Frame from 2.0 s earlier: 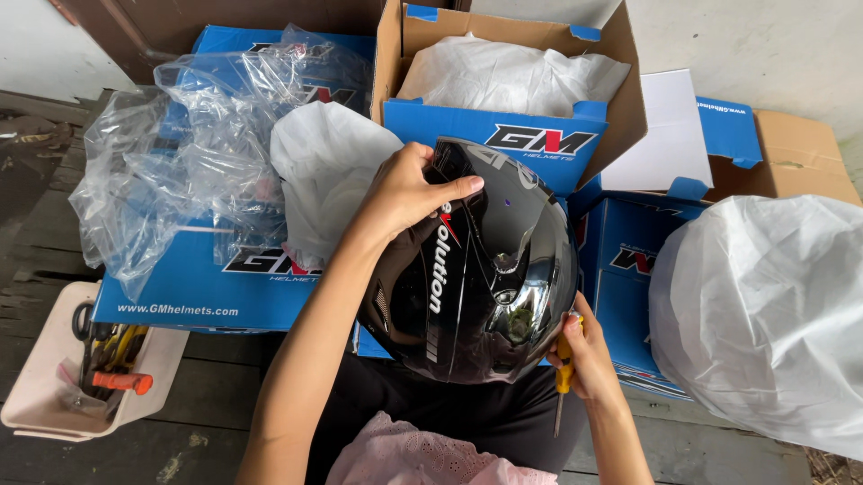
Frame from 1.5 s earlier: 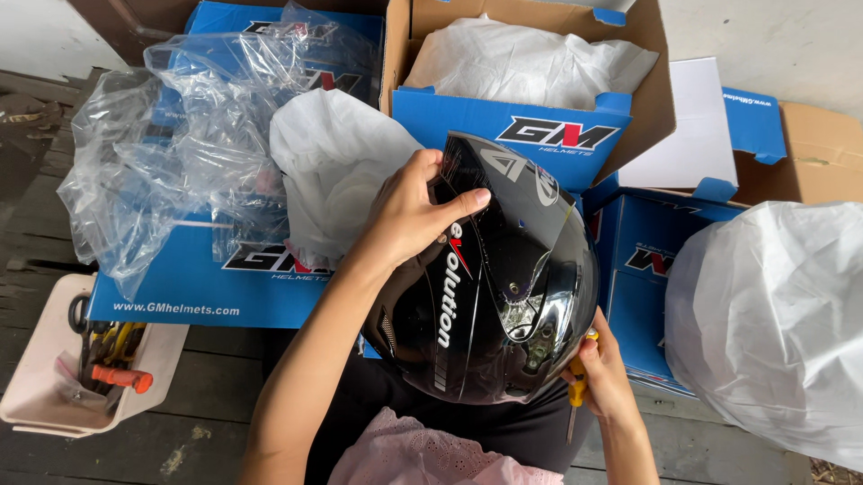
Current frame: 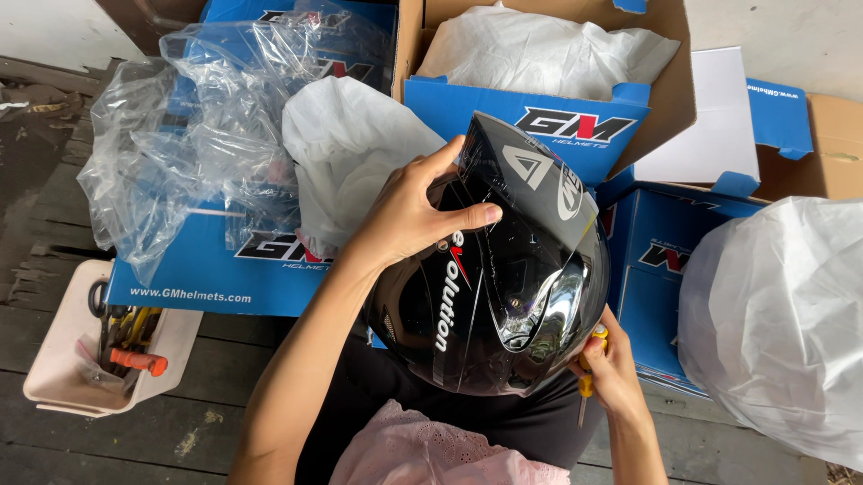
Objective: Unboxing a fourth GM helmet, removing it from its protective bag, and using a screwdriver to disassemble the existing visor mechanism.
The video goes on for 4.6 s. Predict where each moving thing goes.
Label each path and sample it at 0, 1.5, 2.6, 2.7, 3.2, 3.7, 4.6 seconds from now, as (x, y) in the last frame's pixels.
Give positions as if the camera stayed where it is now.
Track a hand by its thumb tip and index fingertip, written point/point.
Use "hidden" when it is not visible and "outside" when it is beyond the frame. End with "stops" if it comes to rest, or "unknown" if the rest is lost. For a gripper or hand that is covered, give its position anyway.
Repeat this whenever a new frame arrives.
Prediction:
yellow-handled screwdriver: (587, 377) (625, 267) (616, 287) (611, 289) (648, 335) (618, 296) (585, 303)
black visor side cover plate: hidden hidden hidden hidden (638, 257) (552, 266) (536, 270)
left hand: (493, 214)/(459, 135) (518, 227)/(469, 138) (526, 222)/(471, 137) (529, 218)/(472, 136) (523, 209)/(468, 133) (522, 198)/(462, 125) (521, 195)/(463, 125)
right hand: (594, 342)/(567, 311) (600, 310)/(600, 200) (591, 287)/(617, 271) (584, 285)/(616, 273) (630, 281)/(647, 276) (550, 310)/(576, 232) (530, 331)/(537, 219)

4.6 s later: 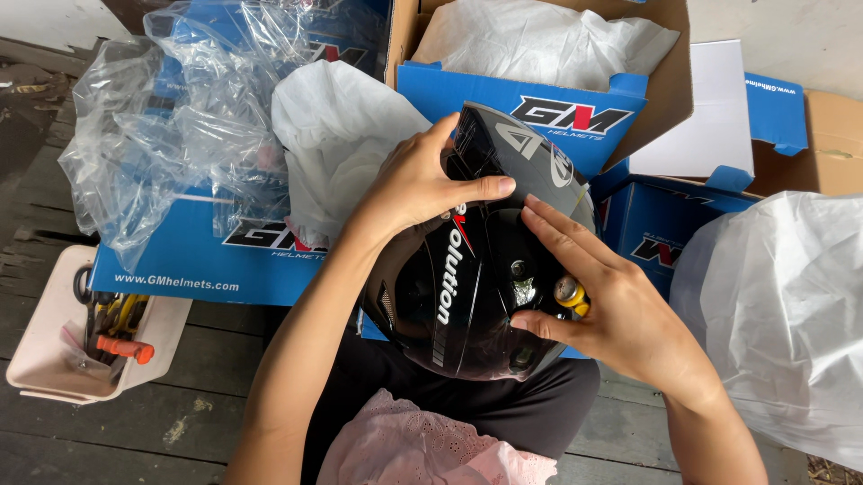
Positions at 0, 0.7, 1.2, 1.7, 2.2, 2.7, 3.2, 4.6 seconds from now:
glossy black helmet with visor: (479, 253) (480, 253) (482, 256) (482, 255) (482, 255) (490, 257) (511, 267) (486, 254)
yellow-handled screwdriver: (572, 298) (570, 313) (575, 318) (572, 324) (577, 319) (598, 293) (592, 227) (603, 262)
black visor side cover plate: (523, 263) (519, 270) (520, 275) (520, 280) (521, 278) (530, 273) (535, 275) (525, 270)
left hand: (510, 186)/(454, 113) (514, 211)/(466, 131) (518, 215)/(462, 158) (516, 219)/(465, 162) (519, 217)/(468, 131) (563, 314)/(533, 217) (556, 315)/(540, 224) (556, 308)/(538, 216)
right hand: (516, 324)/(525, 211) (514, 337)/(531, 225) (520, 340)/(531, 235) (516, 342)/(531, 239) (522, 341)/(538, 237) (547, 323)/(542, 219) (576, 235)/(581, 219) (548, 274)/(538, 276)

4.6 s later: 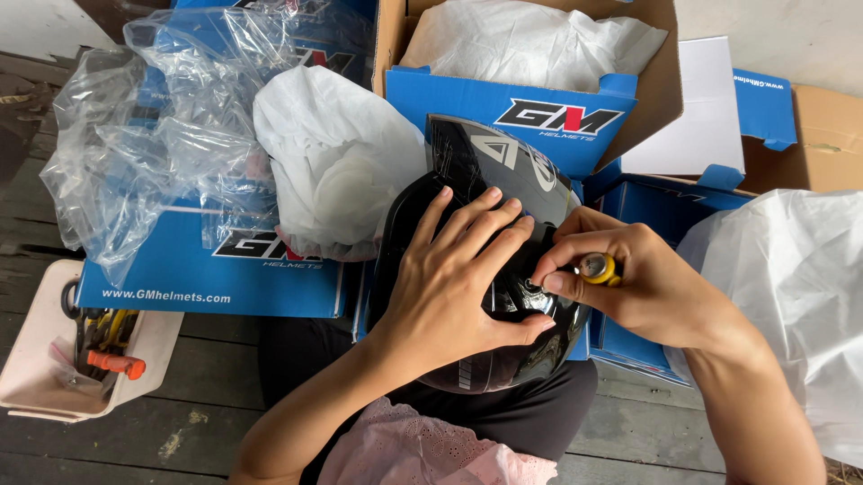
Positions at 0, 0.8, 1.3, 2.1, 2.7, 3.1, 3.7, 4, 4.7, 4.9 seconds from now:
yellow-handled screwdriver: (597, 269) (590, 254) (594, 244) (689, 259) (654, 242) (666, 226) (662, 234) (640, 224) (659, 220) (653, 223)
black visor side cover plate: (519, 280) (521, 275) (522, 273) (525, 268) (525, 265) stops
small metal screw: (533, 283) (534, 277) (536, 273) (536, 273) (534, 268) (534, 265) stops
left hand: (551, 317)/(531, 225) (555, 310)/(531, 220) (555, 311)/(532, 217) (552, 307)/(527, 212) (555, 304)/(528, 210) stops
right hand: (542, 283)/(533, 285) (530, 272)/(533, 270) (538, 259)/(539, 240) outside/(850, 202) (759, 237)/(721, 186) (648, 221)/(735, 163) (729, 250)/(707, 186) (602, 217)/(702, 161) (612, 180)/(739, 152) (686, 153)/(744, 155)

